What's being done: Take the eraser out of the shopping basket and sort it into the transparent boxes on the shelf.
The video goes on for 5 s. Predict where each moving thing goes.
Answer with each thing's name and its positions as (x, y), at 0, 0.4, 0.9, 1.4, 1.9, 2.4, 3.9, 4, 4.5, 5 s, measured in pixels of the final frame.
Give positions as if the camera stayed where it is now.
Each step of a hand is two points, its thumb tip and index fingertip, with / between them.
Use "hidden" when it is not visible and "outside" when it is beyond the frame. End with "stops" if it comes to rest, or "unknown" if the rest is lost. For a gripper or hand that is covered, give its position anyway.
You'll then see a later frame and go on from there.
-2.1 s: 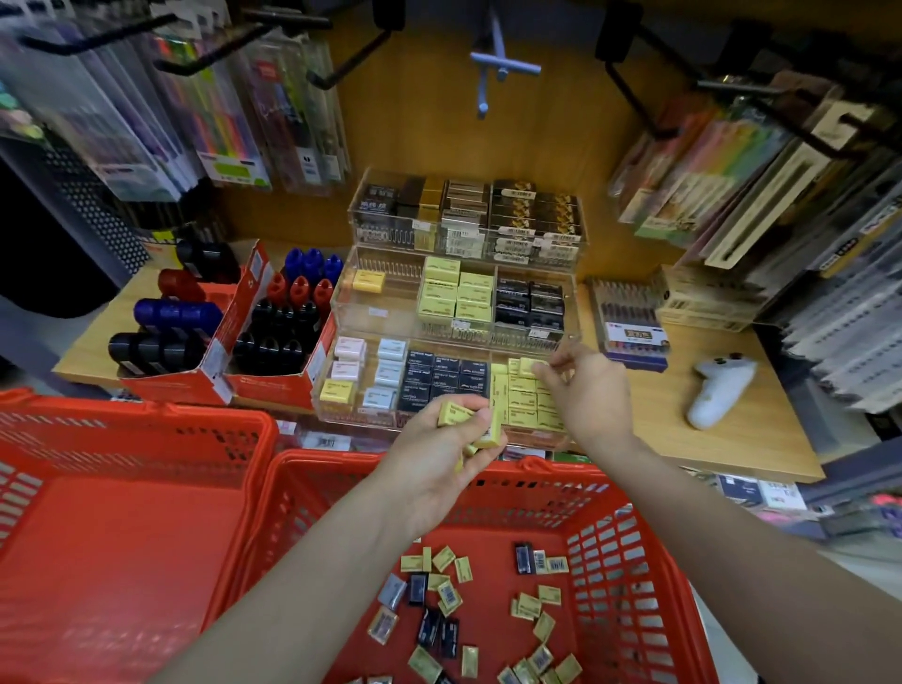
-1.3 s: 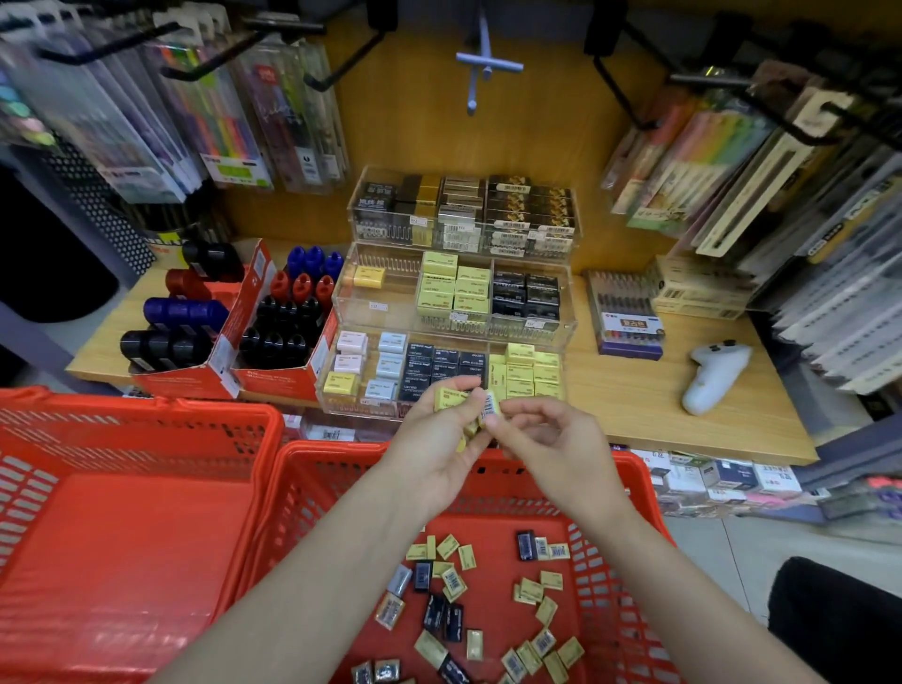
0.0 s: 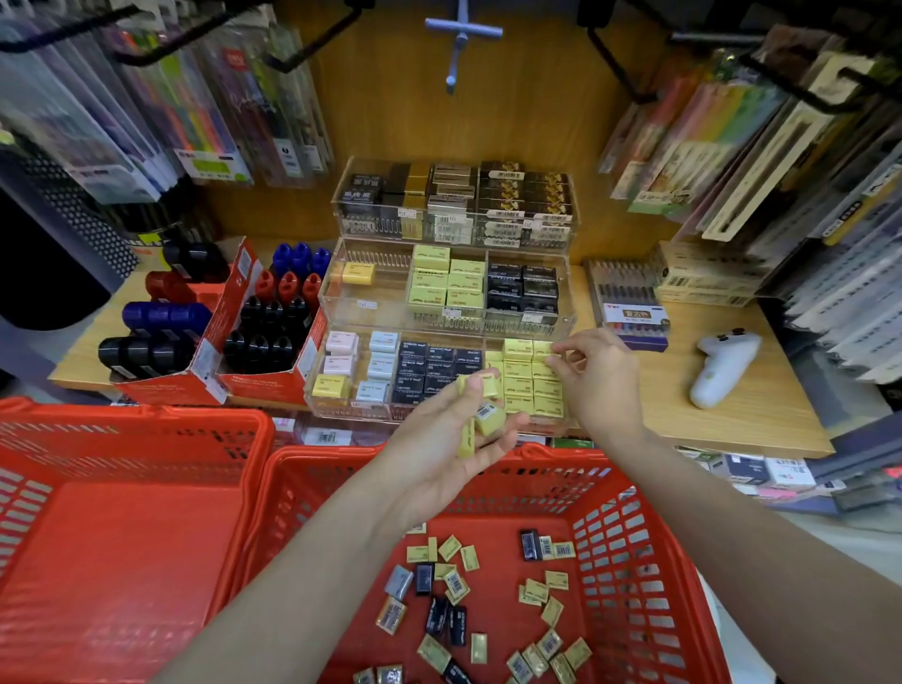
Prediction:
small yellow eraser: (479, 385) (478, 384) (515, 369) (504, 380) hidden hidden hidden hidden hidden hidden
yellow-green eraser: (489, 417) (476, 436) (464, 430) (457, 397) (467, 387) (502, 374) (467, 259) stops
small yellow eraser: (467, 439) (459, 439) (449, 440) (440, 440) (445, 440) (452, 423) (492, 381) (505, 383) (522, 370) (518, 367)
left hand: (481, 378)/(506, 372) (489, 385)/(511, 401) (477, 392)/(484, 386) (458, 389)/(463, 392) (471, 386)/(474, 377) (483, 382)/(492, 362) (486, 366)/(483, 396) (499, 371)/(500, 399) (511, 380)/(503, 331) (495, 377)/(500, 335)
right hand: (549, 356)/(554, 345) (492, 424)/(488, 369) (512, 381)/(528, 364) (481, 376)/(513, 374) (495, 376)/(484, 384) (496, 396)/(507, 358) (475, 401)/(480, 371) (495, 393)/(499, 375) (529, 361)/(530, 354) (524, 374)/(523, 352)

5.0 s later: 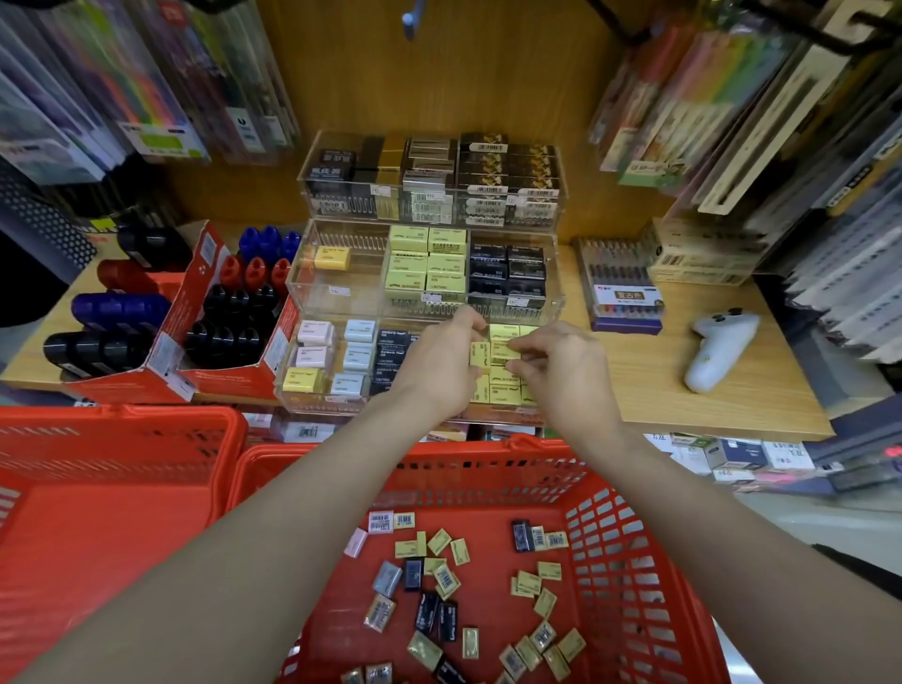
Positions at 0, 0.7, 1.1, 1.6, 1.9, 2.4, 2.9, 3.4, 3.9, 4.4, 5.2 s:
handful of yellow erasers: hidden (534, 592) (522, 579) (480, 646) (436, 650) (426, 617) (457, 589) (413, 472) (415, 386) (428, 388) (436, 389)
small yellow eraser: hidden hidden hidden hidden (528, 644) (532, 622) (546, 530) (559, 400) (566, 365) (538, 348) hidden
small yellow eraser: hidden hidden hidden hidden hidden hidden hidden (465, 400) (459, 356) (474, 370) (491, 376)
left hand: (480, 366)/(485, 321) (456, 628)/(468, 617) (463, 630)/(474, 625) (480, 580)/(498, 601) (455, 613)/(461, 599) (441, 565)/(453, 572) (522, 511)/(512, 519) (469, 413)/(486, 378) (451, 360)/(448, 352) (468, 369)/(465, 360) (473, 367)/(475, 364)
right hand: (510, 361)/(509, 338) (544, 625)/(553, 568) (511, 599)/(506, 563) (456, 669)/(466, 586) (549, 640)/(540, 583) (522, 629)/(529, 604) (478, 544)/(498, 492) (531, 414)/(554, 374) (561, 371)/(570, 354) (538, 362)/(541, 342) (498, 392)/(494, 358)

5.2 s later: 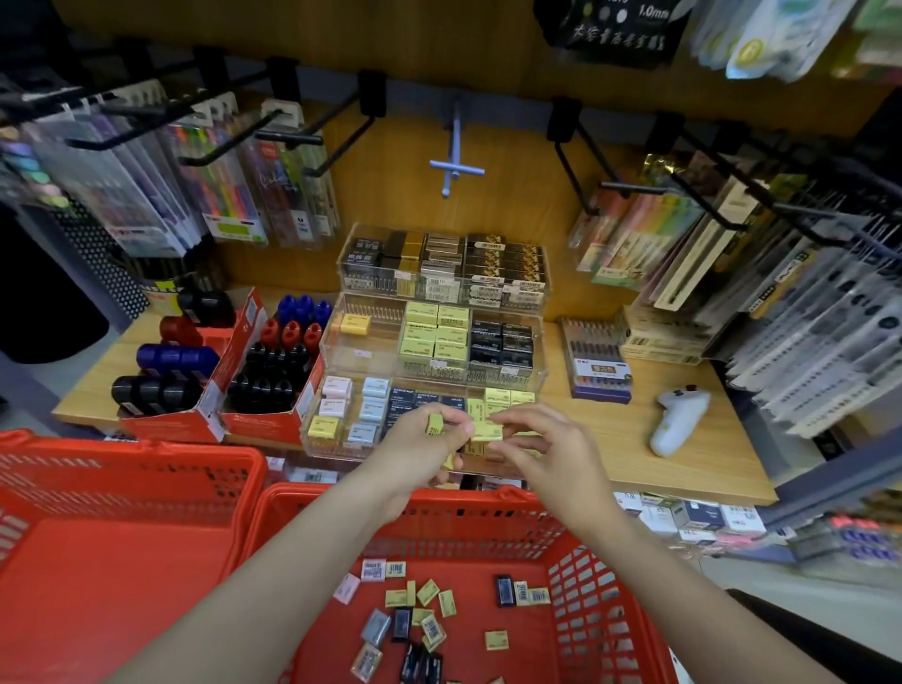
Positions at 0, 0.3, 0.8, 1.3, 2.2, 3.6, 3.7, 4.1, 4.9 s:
small yellow eraser: hidden hidden (457, 426) (523, 429) (525, 427) (524, 428) hidden hidden hidden
small yellow eraser: hidden hidden hidden (457, 443) (456, 449) (526, 443) (525, 443) (509, 445) (522, 445)
left hand: (472, 423)/(474, 421) (432, 418)/(451, 427) (477, 431)/(484, 424) (477, 460)/(487, 418) (479, 449)/(475, 426) (474, 449)/(468, 418) (478, 451)/(471, 422) (486, 443)/(471, 421) (471, 440)/(466, 422)
right hand: (491, 444)/(489, 417) (504, 438)/(507, 416) (500, 428)/(495, 413) (527, 431)/(535, 417) (517, 435)/(530, 418) (521, 440)/(526, 421) (518, 444)/(521, 421) (508, 452)/(502, 431) (514, 449)/(517, 425)

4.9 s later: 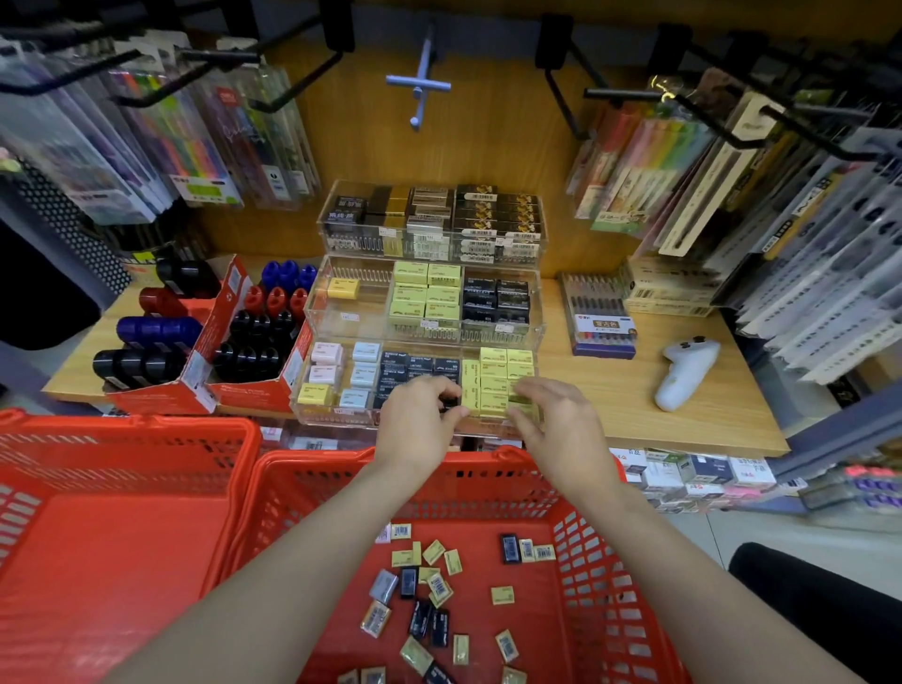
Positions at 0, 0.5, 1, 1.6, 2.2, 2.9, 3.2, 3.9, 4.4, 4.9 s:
handful of yellow erasers: hidden hidden hidden hidden (447, 592) (416, 580) (411, 567) (450, 504) (454, 444) (426, 431)
small yellow eraser: (527, 550) (527, 550) (527, 550) (527, 550) (527, 550) (520, 580) (518, 527) (509, 460) (518, 411) (522, 402)
small yellow eraser: (544, 553) (544, 553) (544, 553) (544, 553) (544, 553) (519, 556) (506, 557) (556, 518) (568, 432) (557, 416)
left hand: (465, 401)/(460, 382) (432, 617)/(438, 604) outside/(426, 678) (441, 644)/(452, 637) (455, 555)/(466, 559) (434, 566)/(439, 559) (441, 542)/(443, 535) (487, 473)/(492, 473) (480, 418)/(485, 419) (442, 442)/(446, 405)
right hand: (511, 408)/(513, 384) (518, 645)/(531, 616) outside/(496, 610) outside/(501, 606) (452, 598)/(471, 528) (538, 606)/(530, 587) (507, 536)/(503, 539) (521, 468)/(497, 476) (520, 423)/(526, 398) (525, 412)/(537, 381)

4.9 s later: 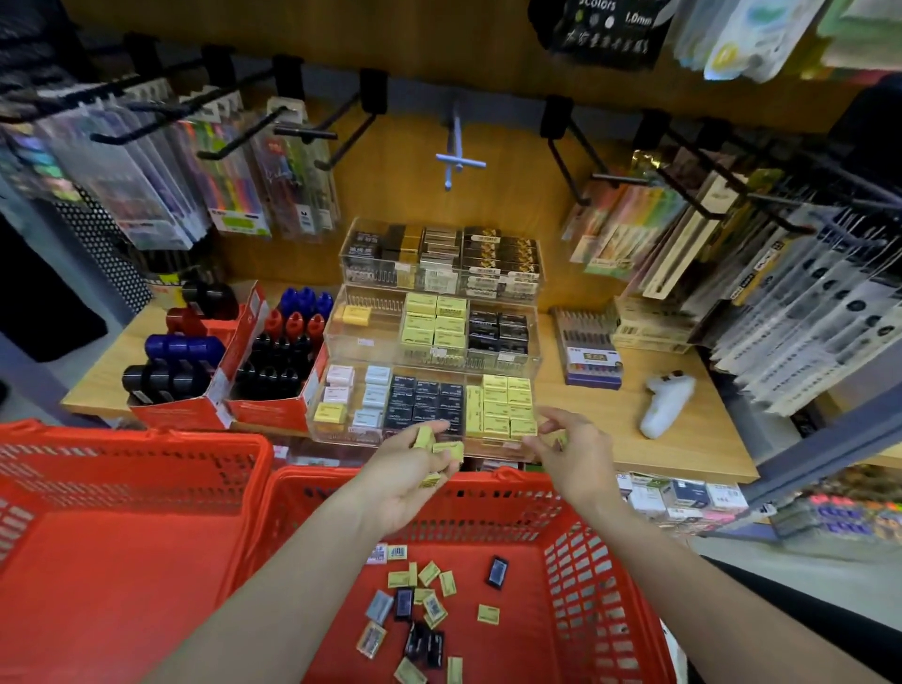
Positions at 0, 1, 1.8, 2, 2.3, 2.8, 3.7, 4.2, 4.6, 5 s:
handful of yellow erasers: (435, 450) (426, 429) (438, 422) (437, 409) (440, 413) (418, 415) (432, 411) hidden hidden hidden
small yellow eraser: (554, 439) (494, 380) stops
small yellow eraser: hidden (456, 420) (475, 418) (515, 388) (520, 381) stops
small yellow eraser: hidden hidden hidden hidden hidden (458, 402) (479, 395) (489, 394) (497, 393) (497, 393)
small yellow eraser: hidden hidden hidden hidden hidden hidden hidden (461, 404) (532, 399) (527, 393)
small yellow eraser: hidden hidden hidden hidden hidden hidden hidden hidden (452, 414) (469, 404)
left hand: (450, 460)/(454, 426) (457, 415)/(454, 408) (474, 413)/(468, 403) (458, 393)/(470, 399) (466, 395)/(472, 390) (450, 396)/(450, 398) (454, 398)/(464, 399) (484, 411)/(492, 376) (470, 422)/(475, 384) (487, 412)/(482, 388)
right hand: (525, 435)/(535, 407) (505, 380)/(503, 369) (477, 439)/(476, 404) (513, 400)/(515, 378) (523, 386)/(526, 372) (472, 412)/(476, 381) (477, 405)/(471, 379) (472, 404)/(474, 400) (532, 397)/(535, 388) (529, 389)/(539, 385)

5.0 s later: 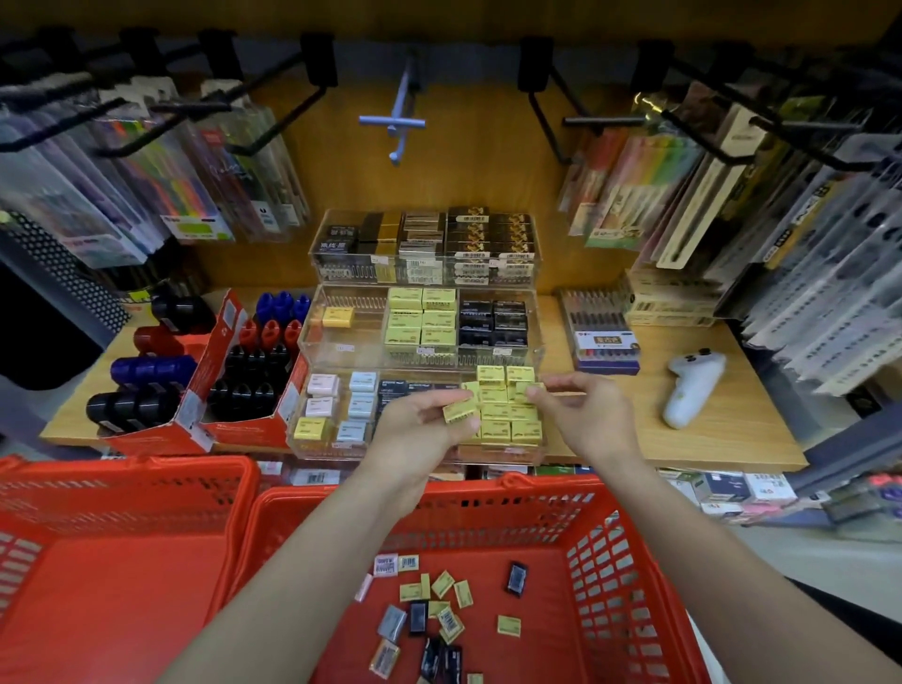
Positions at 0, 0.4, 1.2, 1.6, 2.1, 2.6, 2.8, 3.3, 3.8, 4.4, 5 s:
small yellow eraser: (459, 410) (494, 389) stops
handful of yellow erasers: hidden hidden hidden hidden hidden hidden hidden (446, 604) (446, 604) (434, 601) (411, 617)
left hand: (480, 419)/(473, 391) (511, 401)/(501, 380) (501, 401)/(484, 378) (497, 403)/(472, 377) (494, 398)/(469, 375) (489, 404)/(467, 374) (497, 402)/(478, 370) (470, 430)/(465, 425) (383, 630)/(384, 618) (385, 648)/(394, 630) (403, 572)/(427, 593)
right hand: (529, 386)/(542, 380) (520, 394)/(542, 381) (524, 398)/(531, 389) (523, 434)/(530, 412) (503, 397)/(524, 382) (502, 397)/(523, 378) (507, 399)/(527, 363) (533, 434)/(542, 436) (478, 630)/(487, 584) (437, 622)/(432, 578) (404, 638)/(395, 603)

